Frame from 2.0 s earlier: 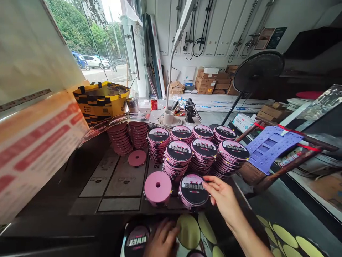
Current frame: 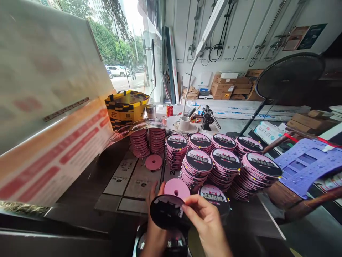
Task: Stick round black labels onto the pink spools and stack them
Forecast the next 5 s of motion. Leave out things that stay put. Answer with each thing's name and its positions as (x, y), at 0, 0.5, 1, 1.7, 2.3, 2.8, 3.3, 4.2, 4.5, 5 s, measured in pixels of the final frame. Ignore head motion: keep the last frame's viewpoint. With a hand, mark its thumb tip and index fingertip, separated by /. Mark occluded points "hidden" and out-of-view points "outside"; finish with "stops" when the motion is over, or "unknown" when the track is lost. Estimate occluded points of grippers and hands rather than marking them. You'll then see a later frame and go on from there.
pink spool: (178, 199) (182, 223) (194, 238) (193, 238) (194, 239) (194, 239) (223, 210) (219, 198) stops
round black label: (168, 211) (190, 232) (195, 241) (194, 242) (195, 243) (196, 241) (224, 210) (219, 197) stops
round black label: (176, 241) (176, 241) (176, 241) (176, 241) (176, 241) (176, 241) (176, 241) (176, 241) (204, 240) (203, 244)
glossy label backing sheet: (179, 243) (179, 243) (179, 243) (179, 243) (179, 243) (179, 243) (179, 243) outside outside outside
left hand: (170, 194)/(167, 180) (183, 240)/(169, 204) outside/(176, 211) outside/(179, 212) outside/(177, 214) unknown
right hand: (182, 204)/(182, 206) (207, 222)/(206, 220) (209, 230)/(210, 228) (208, 231)/(209, 229) (209, 232)/(210, 230) (208, 225)/(207, 227) (230, 205)/(226, 199) (239, 233)/(232, 219) (214, 239)/(211, 229) (215, 239)/(208, 236)

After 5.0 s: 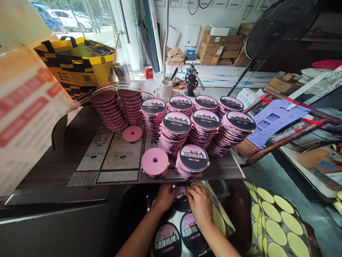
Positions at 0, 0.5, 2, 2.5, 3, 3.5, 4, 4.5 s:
pink spool: (155, 161) (155, 161) (155, 165) (154, 165) (153, 173) (160, 193) (170, 206) (170, 207)
round black label: (181, 196) (181, 198) hidden hidden hidden (165, 208) (168, 213) (169, 212)
glossy label backing sheet: (184, 221) (183, 222) (162, 209) (162, 209) (162, 209) hidden hidden hidden
left hand: (182, 187)/(182, 182) (180, 186)/(179, 183) (150, 174)/(140, 161) (149, 171)/(141, 158) (138, 174)/(139, 165) (152, 200)/(149, 179) (162, 238)/(159, 183) (168, 243)/(161, 183)

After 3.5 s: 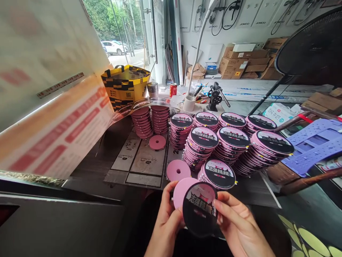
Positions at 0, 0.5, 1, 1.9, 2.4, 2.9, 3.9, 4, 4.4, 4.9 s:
pink spool: (188, 198) (197, 213) (198, 213) (199, 213) (199, 214) (200, 214) (199, 213) (208, 210) (220, 168) (221, 168)
round black label: (201, 209) (200, 215) (200, 216) (200, 215) (200, 216) (201, 217) (199, 214) (209, 211) (221, 167) (221, 167)
round black label: (216, 251) (216, 251) (216, 251) (216, 251) (216, 251) (216, 251) (216, 251) (216, 251) (216, 251) (219, 215)
glossy label backing sheet: hidden hidden hidden hidden hidden hidden hidden hidden (210, 217) (217, 213)
left hand: (184, 202)/(178, 183) (193, 239)/(188, 188) (199, 245)/(189, 188) (203, 236)/(190, 187) (203, 238)/(191, 188) (202, 239)/(190, 188) unknown
right hand: (213, 200)/(214, 196) (214, 204)/(215, 204) (212, 204)/(213, 203) (213, 205)/(214, 204) (212, 205)/(214, 206) (213, 206)/(213, 206) (214, 203)/(210, 194) (225, 192)/(221, 185) (230, 158)/(227, 157) (227, 209)/(223, 201)

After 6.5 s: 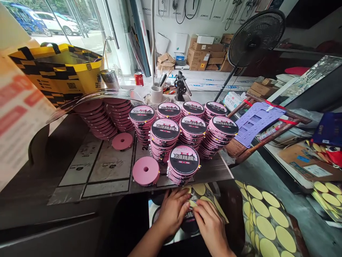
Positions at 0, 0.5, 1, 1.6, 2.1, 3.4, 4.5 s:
pink spool: (146, 170) (146, 174) (150, 194) (168, 217) (169, 223) stops
round black label: (189, 218) (183, 219) (174, 220) (168, 220) (171, 226) (170, 229) (168, 227)
glossy label backing sheet: (186, 213) outside stops
left hand: (189, 203)/(195, 196) (145, 185)/(135, 172) (147, 199)/(140, 183) (159, 236)/(156, 193) outside/(162, 196) outside/(162, 197) (166, 256)/(159, 201)

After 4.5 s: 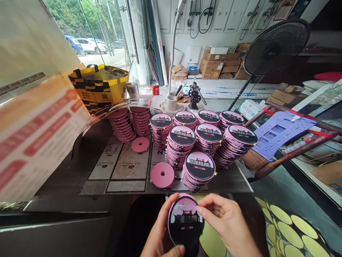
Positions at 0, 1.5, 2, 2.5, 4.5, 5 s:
pink spool: (185, 223) (184, 219) (208, 171) (199, 166) (202, 166) (202, 166)
round black label: (186, 225) (184, 221) (208, 171) (199, 165) (202, 166) (202, 166)
round black label: (177, 228) (177, 228) (177, 228) (177, 228) (180, 243) hidden
glossy label backing sheet: (207, 236) (207, 236) (207, 236) (190, 211) (194, 222) (199, 221)
left hand: (187, 246)/(178, 197) (170, 199)/(179, 210) unknown
right hand: (195, 207)/(196, 210) (196, 212)/(189, 202) (216, 166)/(210, 159) (207, 156)/(207, 156) (195, 233)/(187, 240) unknown

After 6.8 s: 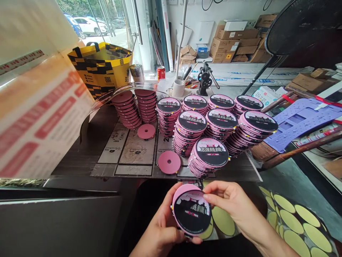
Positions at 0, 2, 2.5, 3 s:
pink spool: (190, 208) (189, 208) (213, 168) (210, 151)
round black label: (192, 212) (189, 209) (214, 168) (210, 150)
glossy label backing sheet: (214, 218) (214, 218) (214, 218) (205, 201)
left hand: (190, 241)/(183, 184) (187, 218)/(180, 185) (173, 182)/(176, 168) (189, 204)/(184, 194)
right hand: (201, 196)/(203, 196) (199, 196)/(198, 182) (229, 157)/(217, 153) (229, 139)/(225, 143)

